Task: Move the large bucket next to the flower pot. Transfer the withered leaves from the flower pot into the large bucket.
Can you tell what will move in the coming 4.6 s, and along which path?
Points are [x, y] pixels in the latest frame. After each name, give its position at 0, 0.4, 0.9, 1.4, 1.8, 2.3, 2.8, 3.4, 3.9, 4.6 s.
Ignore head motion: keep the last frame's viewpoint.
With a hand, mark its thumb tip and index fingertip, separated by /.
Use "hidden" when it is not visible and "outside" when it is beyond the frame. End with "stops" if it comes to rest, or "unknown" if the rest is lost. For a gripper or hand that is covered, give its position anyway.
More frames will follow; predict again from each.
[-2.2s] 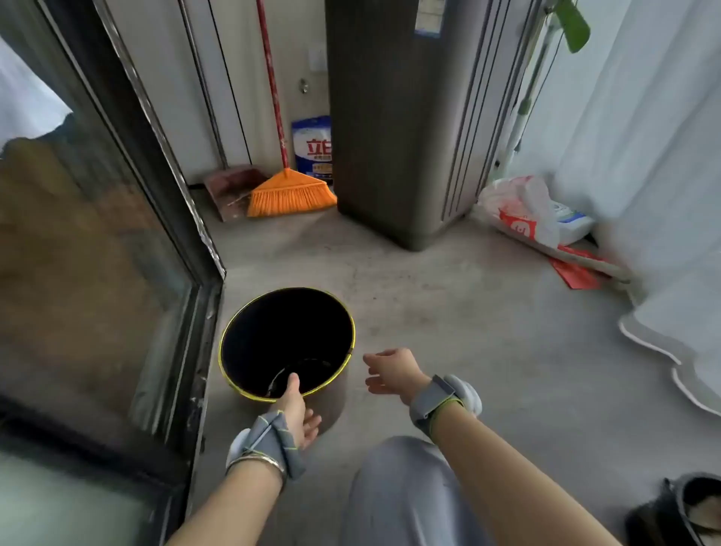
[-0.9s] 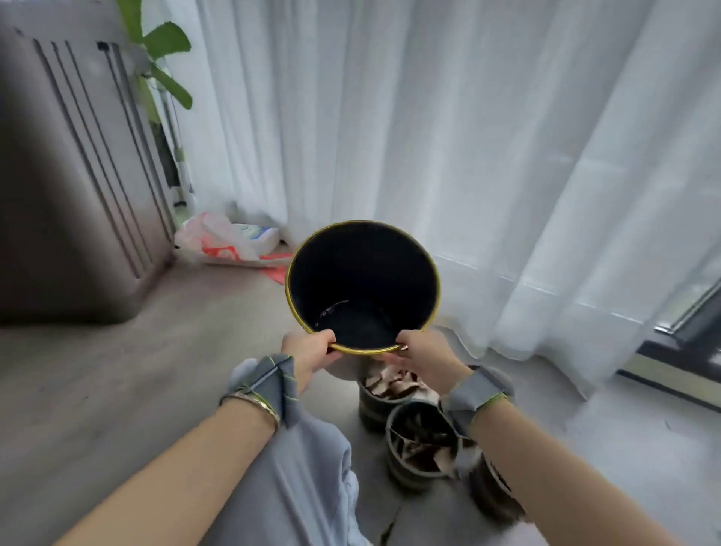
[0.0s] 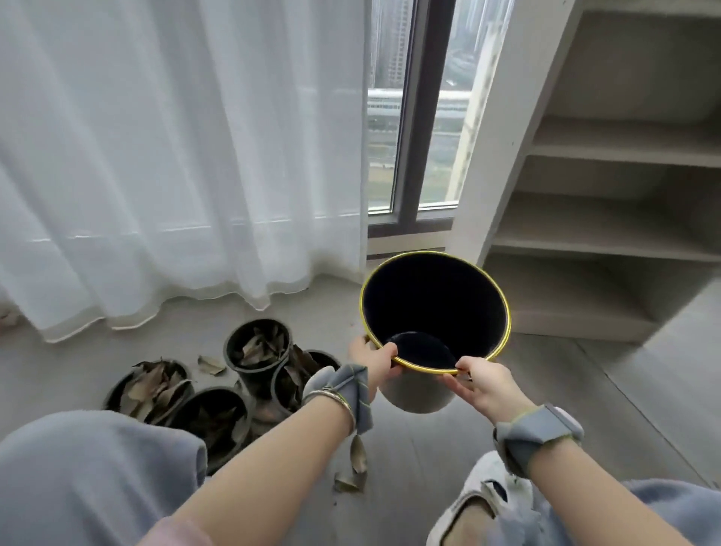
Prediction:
large black bucket with gold rim: [434, 322] [439, 355] stops
dark green flower pot: [306, 385] [306, 385] [306, 385] [312, 393] [322, 404] [339, 437] stops
bunch of withered leaves: [300, 369] [300, 369] [300, 369] [300, 369] [300, 369] [300, 369] [332, 403] [330, 404] [350, 376] [448, 352]
left hand: [393, 348]/[385, 340] [406, 377]/[399, 365] [372, 397]/[374, 413] [293, 411]/[284, 416] [302, 435]/[292, 429] [308, 453]/[288, 442] [326, 418]/[320, 382] [328, 414]/[321, 399] [348, 370]/[340, 359] [436, 352]/[427, 345]
right hand: [456, 369]/[454, 363] [460, 395]/[456, 394] [427, 393]/[429, 410] [330, 408]/[331, 411] [338, 429]/[337, 427] [368, 450]/[391, 438] [338, 419]/[348, 392] [341, 416]/[334, 411] [360, 373]/[351, 366] [450, 359]/[444, 355]

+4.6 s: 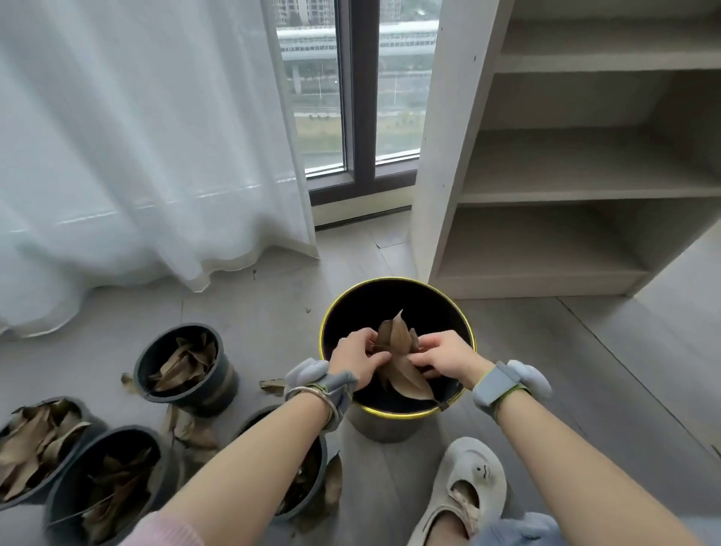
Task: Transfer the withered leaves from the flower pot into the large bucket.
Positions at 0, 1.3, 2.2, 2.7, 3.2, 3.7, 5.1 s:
bunch of withered leaves: [402, 356] [387, 392] hidden hidden hidden hidden hidden
bunch of withered leaves: hidden hidden hidden [279, 455] [261, 439] [347, 322] hidden
left hand: [391, 352]/[381, 341] [375, 377]/[383, 372] [268, 483]/[262, 442] [266, 461]/[273, 445] [256, 446]/[262, 425] [342, 332]/[341, 329] [286, 463]/[284, 431]
right hand: [407, 360]/[401, 354] [409, 377]/[397, 374] [283, 483]/[285, 430] [291, 453]/[282, 442] [271, 439]/[265, 434] [352, 327]/[350, 319] [275, 443]/[281, 434]

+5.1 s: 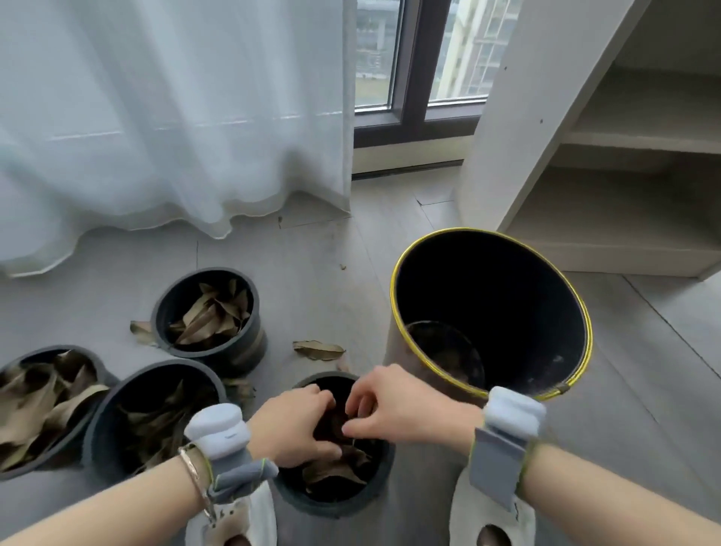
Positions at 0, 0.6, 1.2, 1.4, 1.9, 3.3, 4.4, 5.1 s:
bunch of withered leaves: hidden hidden [338, 413] [339, 411] [458, 282] hidden hidden hidden
bunch of withered leaves: hidden hidden hidden hidden hidden hidden [333, 423] [386, 337]
left hand: [346, 443]/[337, 403] [326, 442]/[332, 429] [331, 431]/[337, 426] [333, 422]/[337, 425] [444, 294]/[451, 291] [361, 360]/[361, 361] [321, 428]/[324, 412] [376, 341]/[393, 327]
right hand: [344, 421]/[345, 409] [345, 446]/[335, 418] [342, 410]/[332, 399] [350, 397]/[339, 392] [462, 287]/[456, 280] [385, 354]/[388, 359] [345, 419]/[329, 410] [385, 342]/[380, 326]

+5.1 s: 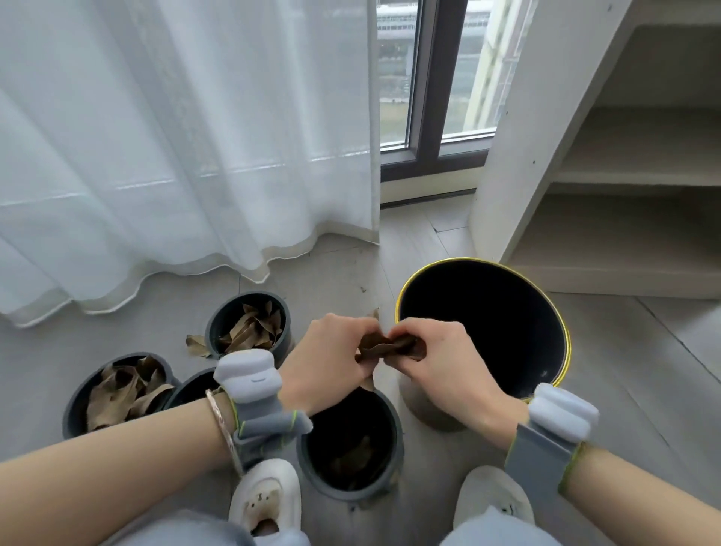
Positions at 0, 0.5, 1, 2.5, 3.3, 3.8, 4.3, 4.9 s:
bunch of withered leaves: [384, 348] [479, 337] [463, 364] hidden hidden hidden hidden hidden
bunch of withered leaves: hidden hidden hidden hidden [348, 427] [345, 410] [371, 382] [473, 334]
left hand: [376, 350]/[390, 340] [462, 328]/[473, 325] [456, 361]/[456, 354] [334, 443]/[337, 436] [342, 407]/[351, 401] [343, 386]/[353, 377] [368, 360]/[376, 359] [476, 311]/[477, 312]
right hand: [384, 352]/[380, 339] [473, 342]/[472, 330] [470, 372]/[467, 358] [364, 425]/[360, 422] [356, 404]/[340, 405] [358, 383]/[341, 378] [384, 354]/[372, 350] [486, 310]/[478, 309]

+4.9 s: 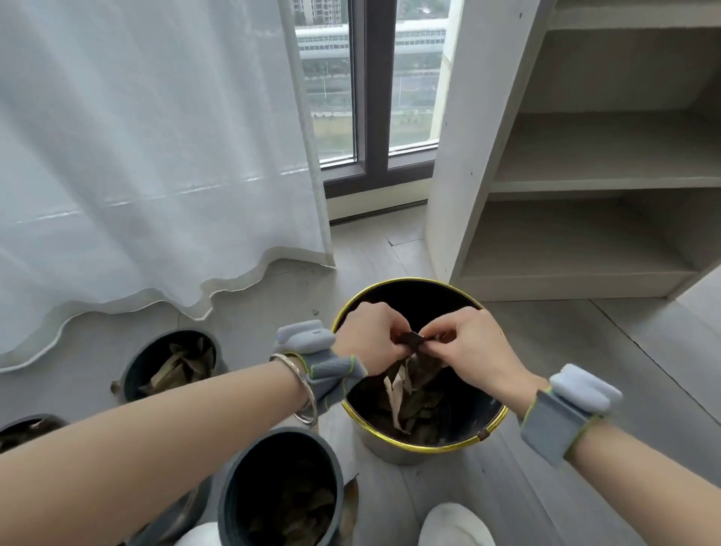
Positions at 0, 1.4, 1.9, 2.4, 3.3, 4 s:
bunch of withered leaves: hidden hidden hidden hidden [278, 491] [271, 506]
left hand: [408, 342]/[410, 343] [286, 488]/[286, 460] unknown
right hand: [418, 341]/[409, 339] [287, 483]/[289, 469] [309, 505]/[301, 471] [311, 485]/[304, 507] [283, 474]/[273, 468] [265, 492]/[255, 470]

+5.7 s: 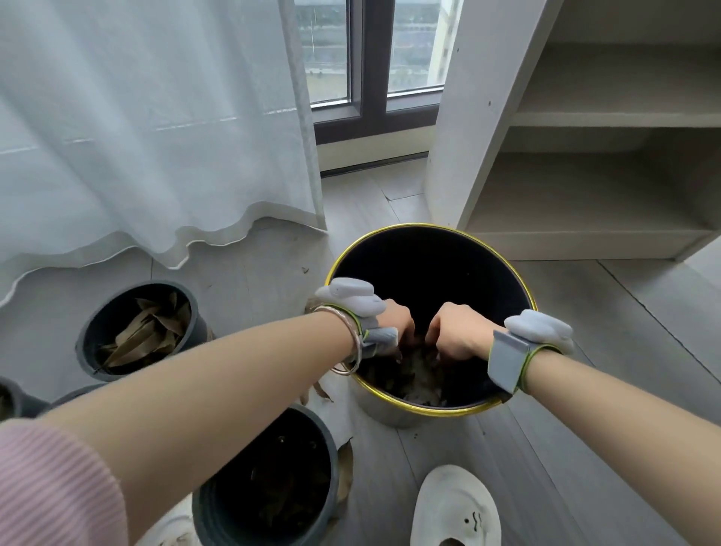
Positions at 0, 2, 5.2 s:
left hand: [393, 342]/[400, 335] [266, 438]/[266, 438] unknown
right hand: [440, 343]/[428, 337] [293, 465]/[294, 456] unknown

